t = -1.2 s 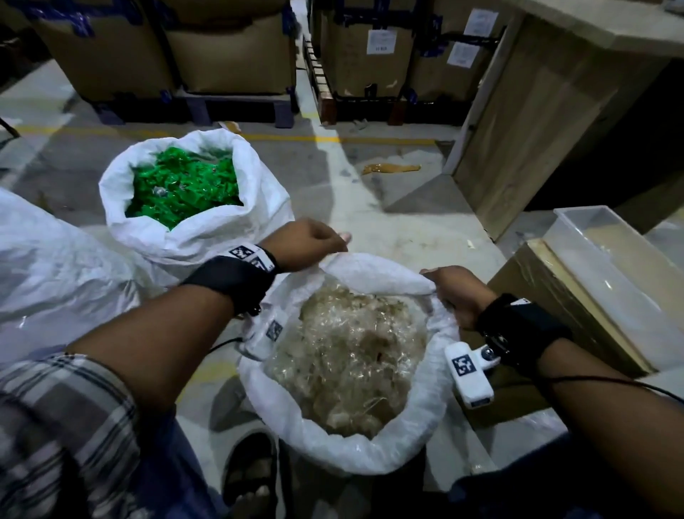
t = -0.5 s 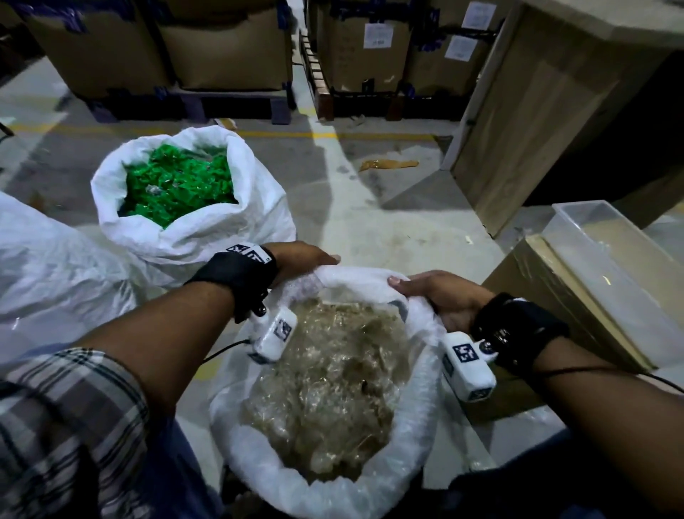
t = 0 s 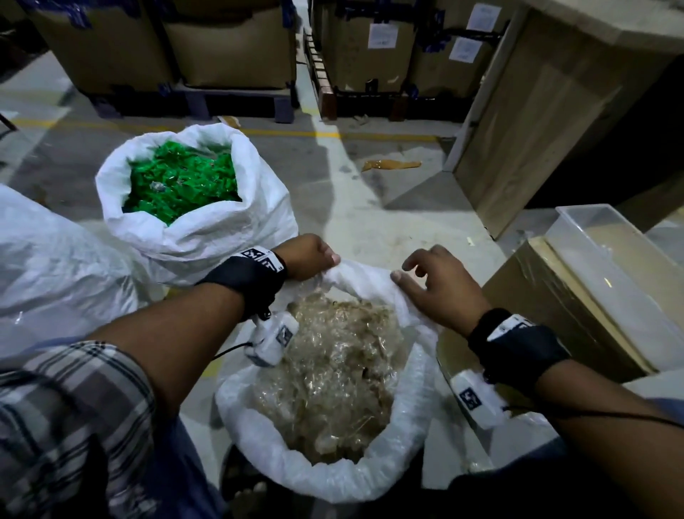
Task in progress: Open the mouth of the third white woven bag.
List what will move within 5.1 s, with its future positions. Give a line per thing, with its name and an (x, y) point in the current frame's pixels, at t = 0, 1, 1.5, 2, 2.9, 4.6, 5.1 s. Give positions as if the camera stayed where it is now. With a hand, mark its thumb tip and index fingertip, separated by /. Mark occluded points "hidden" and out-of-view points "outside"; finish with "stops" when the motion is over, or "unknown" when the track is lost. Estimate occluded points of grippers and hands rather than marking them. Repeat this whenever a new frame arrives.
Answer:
white woven sack of clear plastic scraps: (329, 380) (371, 331) (373, 320) (367, 327) (367, 318) (363, 330) (362, 335)
left hand: (338, 257)/(327, 267) (322, 264)/(301, 284) (291, 244)/(304, 251) (312, 276)/(299, 276) (304, 251)/(323, 269) (312, 259)/(294, 268) unknown
right hand: (395, 274)/(410, 277) (430, 292)/(454, 288) (490, 287)/(477, 298) (445, 281)/(457, 312) (453, 297)/(439, 293) (420, 318)/(428, 319) unknown

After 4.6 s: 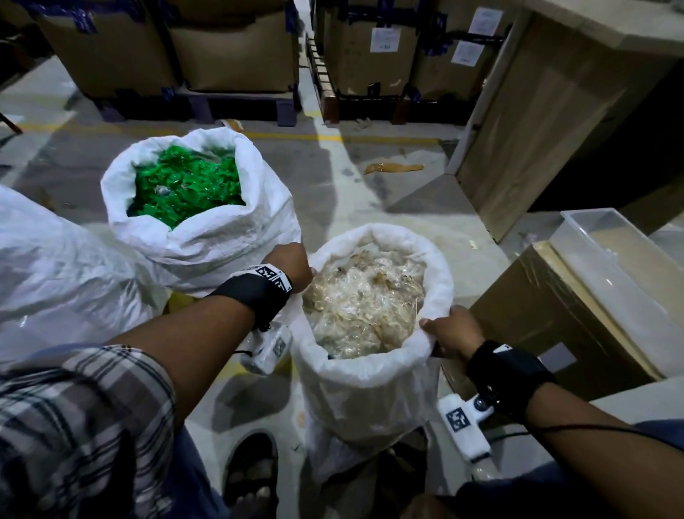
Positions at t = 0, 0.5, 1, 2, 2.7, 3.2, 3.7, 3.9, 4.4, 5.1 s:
white woven sack of clear plastic scraps: (367, 334) (366, 340) (365, 346) (357, 336) (359, 337) (361, 325) (359, 344) (360, 346) (364, 293) (382, 226)

